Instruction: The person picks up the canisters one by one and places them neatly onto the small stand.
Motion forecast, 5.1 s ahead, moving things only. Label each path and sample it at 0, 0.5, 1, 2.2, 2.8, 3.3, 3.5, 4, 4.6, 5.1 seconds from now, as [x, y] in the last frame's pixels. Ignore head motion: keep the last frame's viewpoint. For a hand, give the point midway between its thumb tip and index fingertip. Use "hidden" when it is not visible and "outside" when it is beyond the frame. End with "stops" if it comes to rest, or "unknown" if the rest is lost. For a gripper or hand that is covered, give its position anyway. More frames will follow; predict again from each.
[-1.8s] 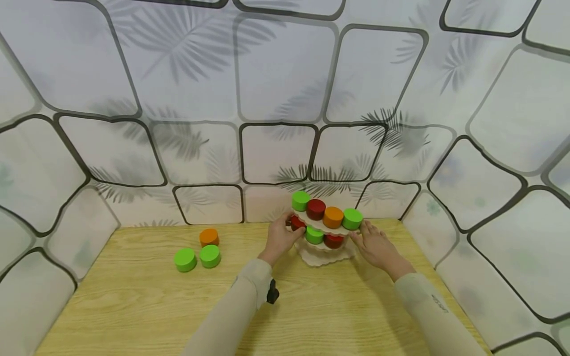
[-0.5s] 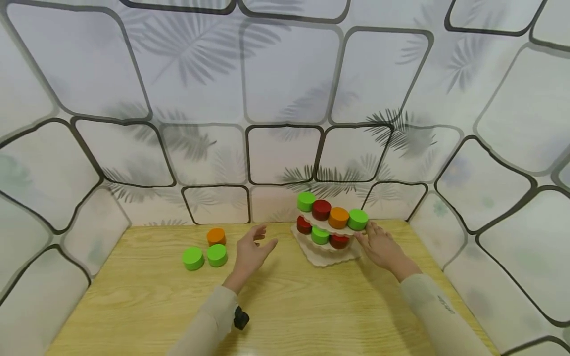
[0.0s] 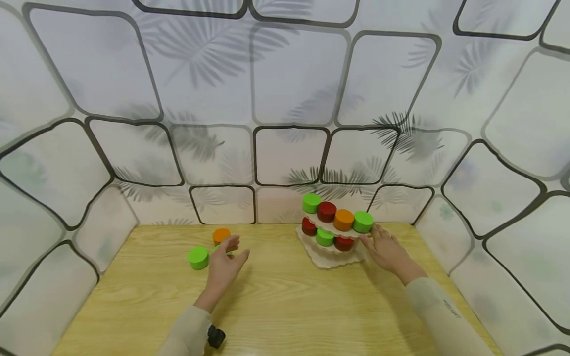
green-lidded canister: [223, 254] [223, 254] [221, 255] [229, 255] [229, 255] [236, 255] [245, 256] [270, 259] [301, 263] [318, 269]
left hand: [244, 243] [226, 250] [222, 249] [228, 250] [228, 254] [237, 254] [247, 256] [272, 259] [302, 264] [320, 270]

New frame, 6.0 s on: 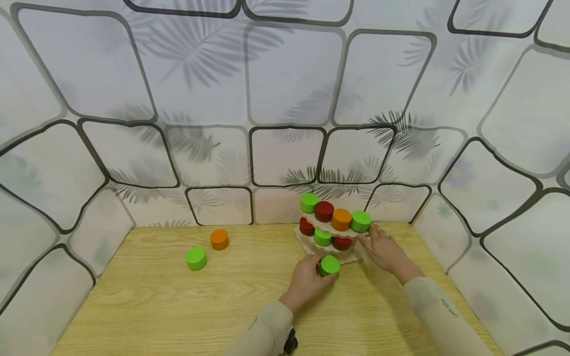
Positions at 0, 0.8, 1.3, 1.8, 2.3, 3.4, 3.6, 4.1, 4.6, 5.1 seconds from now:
left hand: [330, 265] [334, 260] [333, 262] [333, 262] [326, 259] [269, 252] [259, 252] [230, 248] [205, 250] [196, 250]

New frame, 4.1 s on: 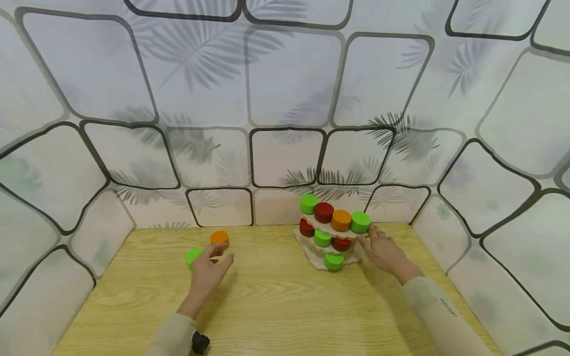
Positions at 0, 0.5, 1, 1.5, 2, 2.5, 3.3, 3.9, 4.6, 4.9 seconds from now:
green-lidded canister: [192, 257] [192, 257] [196, 258] [196, 258] [196, 257] [204, 261] [253, 262] [286, 261] [303, 256] [307, 255]
left hand: [230, 249] [205, 251] [197, 251] [196, 253] [198, 256] [205, 259] [254, 262] [287, 260] [304, 256] [309, 255]

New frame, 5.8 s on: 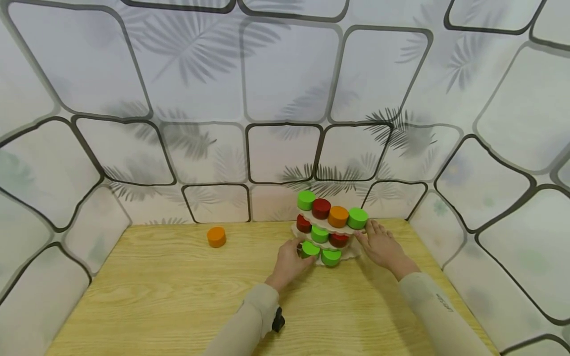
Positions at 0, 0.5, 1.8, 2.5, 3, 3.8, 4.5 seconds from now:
left hand: [311, 249] [312, 247] [284, 243] [238, 238] [216, 239] stops

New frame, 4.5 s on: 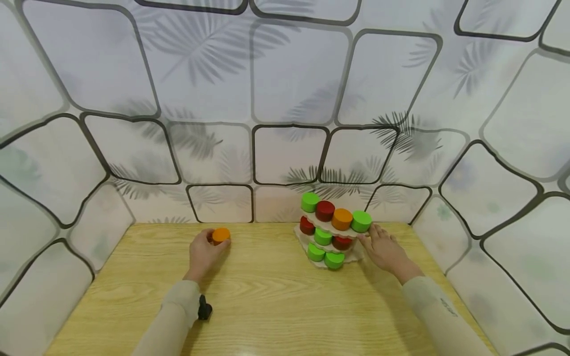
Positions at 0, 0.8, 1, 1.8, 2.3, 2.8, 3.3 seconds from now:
orange-lidded canister: [221, 235] [258, 241] [269, 242] [292, 241] [297, 240] [301, 239] [302, 239]
left hand: [222, 236] [260, 241] [271, 242] [294, 241] [300, 240] stops

